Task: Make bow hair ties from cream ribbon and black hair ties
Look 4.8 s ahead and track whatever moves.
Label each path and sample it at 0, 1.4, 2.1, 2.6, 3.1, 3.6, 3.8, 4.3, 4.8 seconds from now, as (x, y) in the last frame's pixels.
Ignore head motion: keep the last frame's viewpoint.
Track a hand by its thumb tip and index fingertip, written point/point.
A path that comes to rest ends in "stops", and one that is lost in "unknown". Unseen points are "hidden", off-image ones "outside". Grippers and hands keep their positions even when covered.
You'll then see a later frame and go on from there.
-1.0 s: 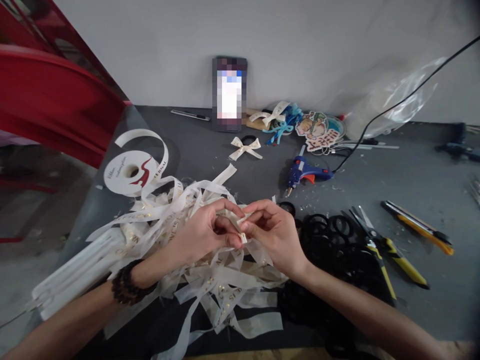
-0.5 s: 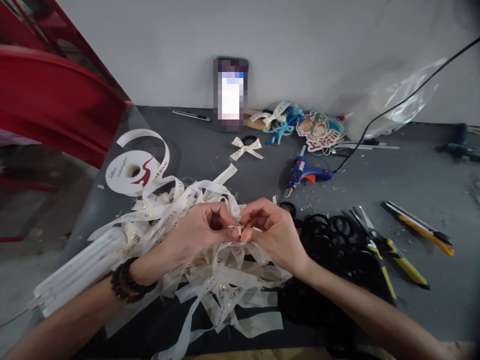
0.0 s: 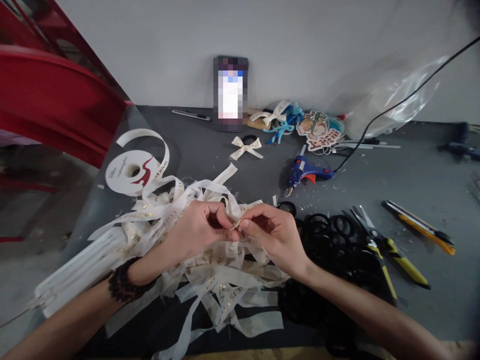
cream ribbon bow with gold lettering: (237, 225) (236, 231) (241, 228) (240, 226) (238, 218) stops
left hand: (243, 239)/(227, 231) (227, 243)/(222, 245) (232, 253)/(242, 258) (237, 228)/(230, 230) (231, 207)/(220, 215) (238, 216)/(227, 223) (239, 217)/(228, 223) (237, 211)/(227, 214) (229, 202)/(223, 208)
right hand: (238, 224)/(241, 225) (242, 226)/(244, 234) (241, 220)/(244, 224) (244, 223)/(241, 212) (254, 218)/(253, 217) (242, 218)/(243, 216) (243, 216)/(244, 216) (249, 216)/(246, 218) (249, 214)/(248, 219)

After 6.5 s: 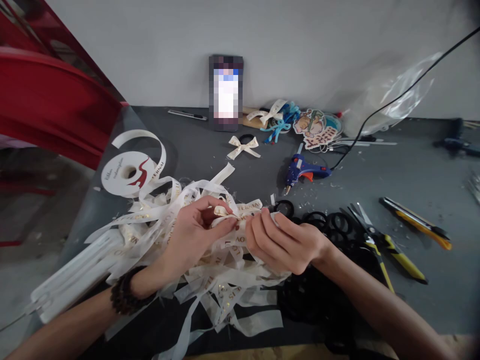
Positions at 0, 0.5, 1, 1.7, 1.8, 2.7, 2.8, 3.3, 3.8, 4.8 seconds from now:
cream ribbon bow with gold lettering: (235, 215) (234, 217) (235, 222) (239, 217) (240, 216) (237, 228) (241, 224) (240, 227) (231, 214) (230, 212)
left hand: (239, 219)/(230, 213) (238, 219)/(230, 212) (240, 228)/(232, 219) (233, 216)/(230, 214) (232, 218)/(230, 215) (233, 223)/(230, 216) (245, 233)/(238, 223) (247, 236)/(241, 243) (242, 227)/(237, 212) (230, 215)/(228, 216)
right hand: (250, 238)/(238, 236) (239, 230)/(237, 209) (239, 222)/(238, 216) (247, 210)/(245, 215) (249, 208)/(247, 216) (245, 218)/(246, 222) (241, 223)/(242, 226) (241, 217)/(242, 227) (253, 211)/(249, 197) (239, 225)/(239, 205)

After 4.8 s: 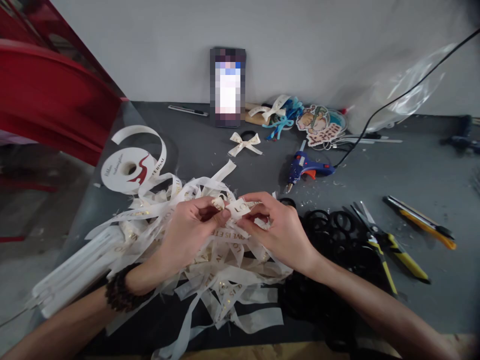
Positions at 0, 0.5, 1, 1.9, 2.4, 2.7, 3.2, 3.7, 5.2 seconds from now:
cream ribbon bow with gold lettering: (231, 209) (231, 213) (234, 216) (239, 220) (239, 217) (241, 217) (242, 219) (237, 213) (238, 218)
left hand: (231, 212)/(229, 213) (235, 216)/(230, 214) (240, 227)/(238, 211) (236, 224)/(230, 225) (245, 230)/(237, 209) (246, 225)/(243, 220) (245, 225)/(242, 225) (237, 217)/(235, 216) (241, 223)/(234, 213)
right hand: (240, 222)/(240, 202) (247, 213)/(253, 224) (240, 223)/(240, 202) (243, 214)/(242, 220) (245, 209)/(244, 212) (241, 219)/(239, 220) (243, 216)/(242, 219) (234, 228)/(240, 212) (242, 217)/(240, 217)

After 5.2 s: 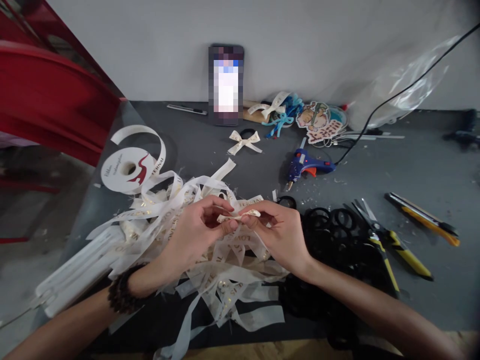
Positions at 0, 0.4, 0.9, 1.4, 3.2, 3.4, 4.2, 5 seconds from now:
cream ribbon bow with gold lettering: (238, 217) (237, 215) (236, 217) (238, 215) (240, 228) (244, 228) (238, 218) (239, 211)
left hand: (241, 222)/(233, 212) (236, 216)/(230, 209) (241, 220)/(235, 219) (249, 231)/(240, 213) (250, 234)/(249, 242) (254, 237)/(242, 257) (241, 219)/(234, 236) (234, 209)/(233, 210)
right hand: (241, 216)/(239, 215) (240, 216)/(241, 216) (240, 215)/(242, 216) (241, 216)/(243, 217) (246, 218)/(244, 221) (246, 217)/(245, 221) (247, 216)/(243, 215) (253, 206)/(248, 194)

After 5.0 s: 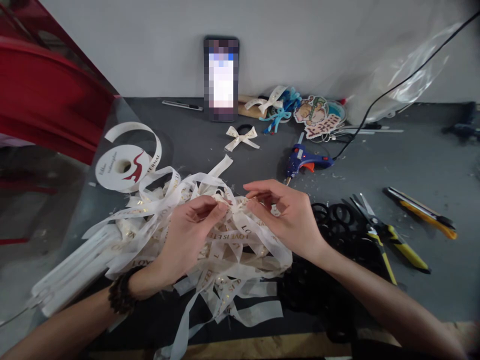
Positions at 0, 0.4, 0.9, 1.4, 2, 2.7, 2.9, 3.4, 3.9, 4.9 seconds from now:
cream ribbon bow with gold lettering: (235, 207) (231, 210) (234, 220) (243, 210) stops
left hand: (230, 206)/(230, 207) (238, 218)/(227, 216) (242, 227)/(228, 224) (240, 217)/(237, 223) (239, 220)/(235, 223) (235, 214)/(236, 224) (235, 214)/(236, 221) (242, 225)/(238, 231) (238, 218)/(231, 229) (241, 224)/(237, 227)
right hand: (250, 203)/(244, 190) (233, 221)/(232, 209) (239, 220)/(238, 217) (243, 213)/(247, 188) (241, 216)/(243, 191) (241, 214)/(242, 196) (240, 213)/(244, 196) (241, 215)/(242, 194) (241, 214)/(243, 195) (240, 213)/(245, 197)

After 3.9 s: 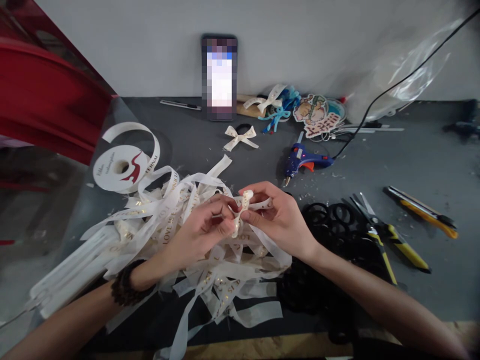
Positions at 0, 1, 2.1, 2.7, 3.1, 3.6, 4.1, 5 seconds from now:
left hand: (237, 219)/(229, 230) (239, 224)/(236, 227) (230, 214)/(230, 227) (230, 211)/(224, 196) (229, 214)/(223, 194) (227, 206)/(224, 187) (230, 209)/(223, 193) (226, 204)/(221, 194)
right hand: (239, 215)/(242, 195) (238, 214)/(243, 198) (241, 212)/(244, 201) (237, 218)/(240, 206) (237, 218)/(239, 206) (237, 217)/(239, 205) (237, 216)/(240, 204) (242, 212)/(242, 201)

